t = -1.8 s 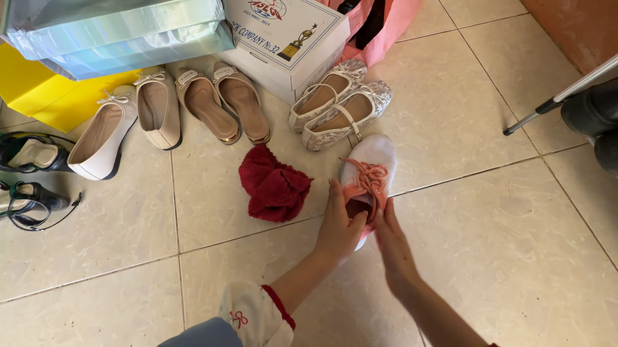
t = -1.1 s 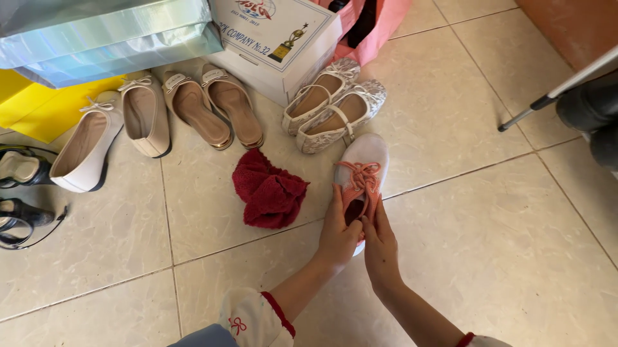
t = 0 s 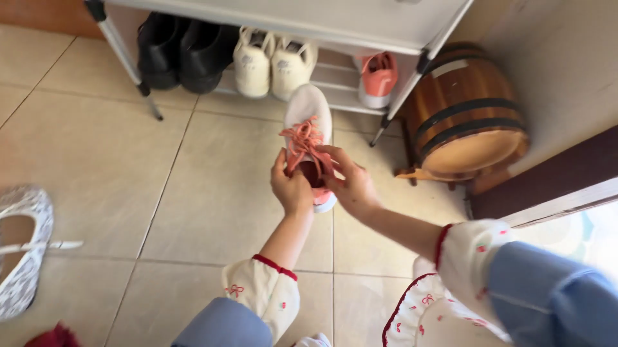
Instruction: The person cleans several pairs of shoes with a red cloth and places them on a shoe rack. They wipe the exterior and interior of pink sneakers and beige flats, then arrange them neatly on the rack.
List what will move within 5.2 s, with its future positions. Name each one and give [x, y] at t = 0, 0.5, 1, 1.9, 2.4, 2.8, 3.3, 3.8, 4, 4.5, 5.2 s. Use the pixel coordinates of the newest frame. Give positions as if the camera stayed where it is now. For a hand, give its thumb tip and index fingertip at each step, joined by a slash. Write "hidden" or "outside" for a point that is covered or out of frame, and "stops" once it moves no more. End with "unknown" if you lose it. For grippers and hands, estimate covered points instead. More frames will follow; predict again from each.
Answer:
pink and white sneaker: [308, 145] [332, 136] [349, 98] [355, 61] [346, 55] [348, 58] [343, 64] [346, 60] stops
left hand: [297, 169]/[286, 148] [320, 139]/[318, 122] [340, 96]/[337, 85] [368, 82]/[348, 40] [346, 77]/[327, 49] [348, 72]/[332, 41] [349, 73]/[325, 42] [349, 69]/[335, 30] [352, 74]/[342, 38] [356, 71]/[339, 36] [359, 70]/[339, 29]
right hand: [327, 178]/[322, 147] [354, 175]/[339, 138] [362, 120]/[365, 103] [364, 64]/[369, 49] [357, 59]/[356, 58] [355, 65]/[354, 50] [367, 58]/[367, 39] [371, 60]/[366, 55] [379, 61]/[373, 51] [369, 71]/[369, 45] [369, 68]/[369, 45]

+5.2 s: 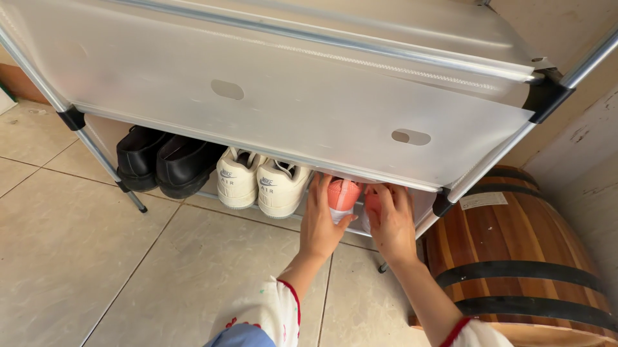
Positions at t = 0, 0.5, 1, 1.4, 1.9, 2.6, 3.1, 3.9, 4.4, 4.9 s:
pink and white sneaker: [343, 197] [347, 200] [347, 212] stops
pink and white sneaker: [379, 205] [385, 207] [394, 223] stops
translucent plastic rack flap: [266, 101] [266, 101] [266, 101] [266, 101] [266, 101] [266, 101] [266, 101] [266, 101] [264, 130] [247, 202]
left hand: [353, 216]/[328, 169] [346, 233]/[348, 186] [312, 268]/[340, 221] [242, 313]/[242, 270] [145, 290]/[144, 269] [161, 265]/[168, 243] [201, 211]/[266, 167] [365, 193]/[391, 62] [317, 214]/[304, 177] [216, 246]/[243, 318]
right hand: [369, 213]/[368, 187] [384, 222]/[368, 193] [391, 283]/[365, 243] [316, 306]/[271, 269] [214, 293]/[217, 247] [216, 266]/[181, 225] [345, 218]/[282, 169] [476, 179]/[526, 69] [477, 220]/[484, 181] [385, 329]/[374, 302]

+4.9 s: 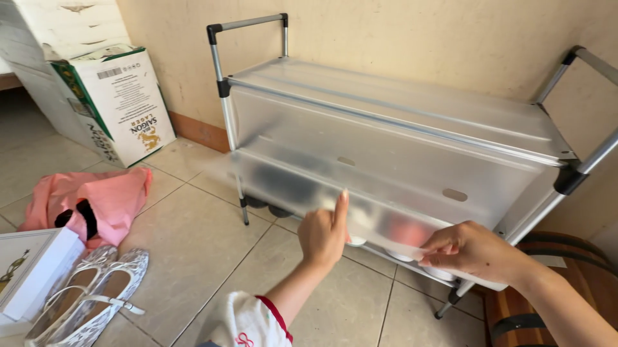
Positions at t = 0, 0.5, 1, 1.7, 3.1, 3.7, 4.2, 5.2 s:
translucent plastic rack flap: [338, 202] [342, 224] [349, 226] [363, 221] [342, 206] stops
left hand: [347, 195]/[346, 239] [310, 247]/[320, 255] [327, 245]/[335, 252] [346, 215]/[310, 189] [324, 210]/[336, 184] [279, 182]/[258, 174] [344, 246]/[356, 226] [317, 188]/[314, 170]
right hand: [419, 259]/[414, 253] [401, 281]/[401, 279] [401, 281]/[401, 275] [396, 246]/[378, 228] [331, 247]/[316, 227] [389, 264]/[384, 240] [372, 289]/[358, 269] [496, 196]/[532, 176]

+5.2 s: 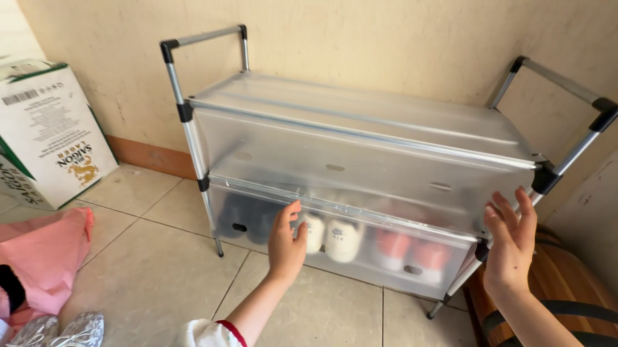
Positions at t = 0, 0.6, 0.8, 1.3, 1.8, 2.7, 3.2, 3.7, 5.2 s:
translucent plastic rack flap: [343, 164] [347, 164] [346, 167] [350, 168] [338, 158] [351, 92] [360, 91] stops
left hand: [305, 223]/[299, 202] [321, 219]/[324, 207] [328, 218]/[330, 208] [331, 200]/[335, 198] [339, 173]/[358, 173] [353, 171]/[381, 121] [353, 204]/[369, 157] [368, 246]/[377, 217] outside/[37, 337]
right hand: [491, 214]/[519, 191] [487, 204]/[473, 198] [504, 206]/[467, 198] [459, 182]/[441, 180] [446, 165]/[432, 154] [419, 165]/[411, 123] [402, 186]/[391, 142] [352, 231]/[331, 207] outside/[150, 314]

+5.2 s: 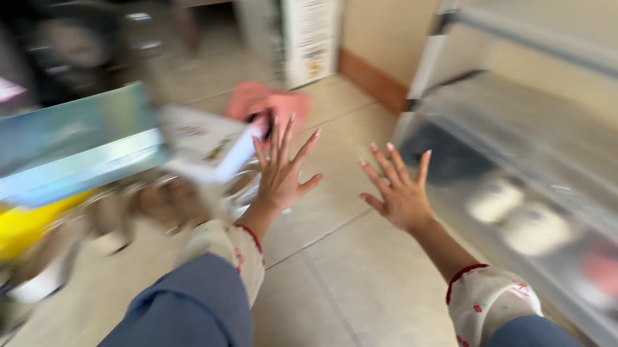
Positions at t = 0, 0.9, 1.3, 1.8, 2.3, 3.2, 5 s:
beige ballet flat with bow: [46, 262] [46, 262] [46, 262] [46, 262] [46, 262] [46, 262] [23, 241]
left hand: [322, 178]/[316, 132] [61, 319]/[13, 285] [52, 298]/[6, 274] [1, 300]/[10, 272] outside [174, 299]/[168, 258] [33, 261]/[22, 234]
right hand: [360, 197]/[362, 161] [168, 253]/[139, 228] [179, 241]/[145, 222] outside [46, 295]/[49, 261] [172, 282]/[164, 259] unknown

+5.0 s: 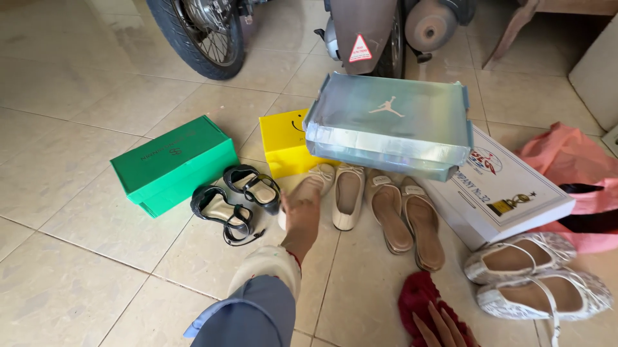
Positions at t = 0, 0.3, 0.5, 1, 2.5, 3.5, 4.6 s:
red cloth: hidden [429, 313] [433, 317] [433, 324] outside outside outside
beige ballet flat with bow: [309, 191] [319, 200] [319, 203] [322, 295] [346, 340] stops
beige ballet flat with bow: [348, 196] [349, 198] [348, 202] [367, 293] outside [382, 318] [404, 289]
left hand: [312, 217]/[318, 190] [338, 231]/[349, 205] [337, 232]/[344, 224] outside/[339, 344] [416, 337]/[418, 343] [356, 298]/[367, 301] [360, 264]/[387, 277]

